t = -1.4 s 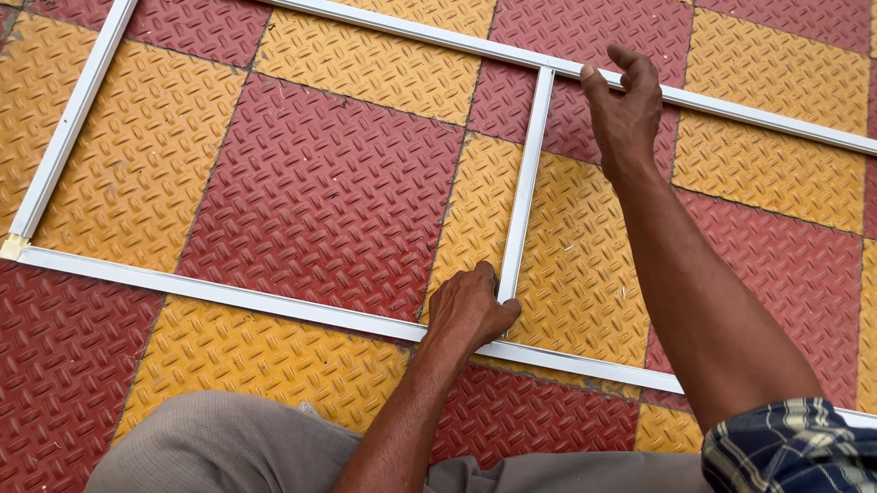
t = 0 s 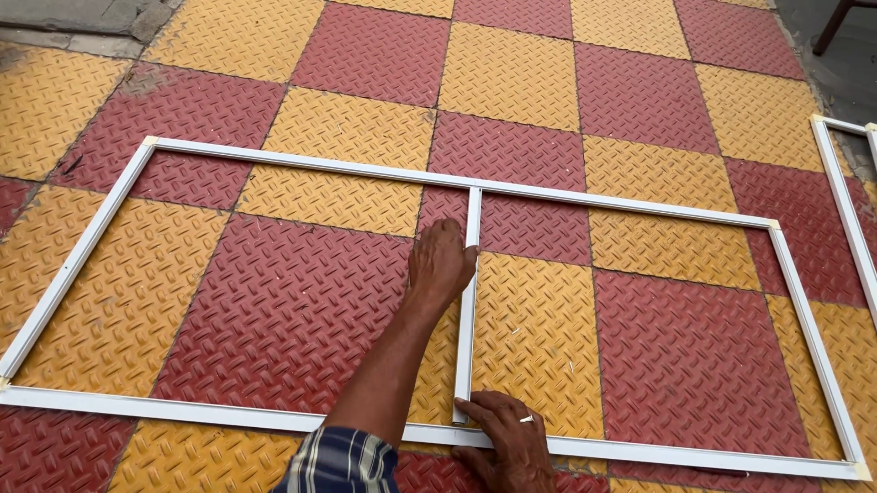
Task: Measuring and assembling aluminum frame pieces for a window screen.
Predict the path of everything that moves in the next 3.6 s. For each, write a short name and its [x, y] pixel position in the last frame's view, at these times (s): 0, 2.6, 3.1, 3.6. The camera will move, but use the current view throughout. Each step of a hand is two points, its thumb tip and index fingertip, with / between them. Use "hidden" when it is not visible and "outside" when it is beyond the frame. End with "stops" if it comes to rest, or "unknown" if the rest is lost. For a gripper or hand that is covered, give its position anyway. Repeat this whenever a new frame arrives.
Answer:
short white aluminum crossbar: [469, 304] [440, 291] stops
left hand: [477, 252]/[454, 239] [485, 227]/[457, 178] [475, 238]/[449, 190] [117, 324]/[90, 303]

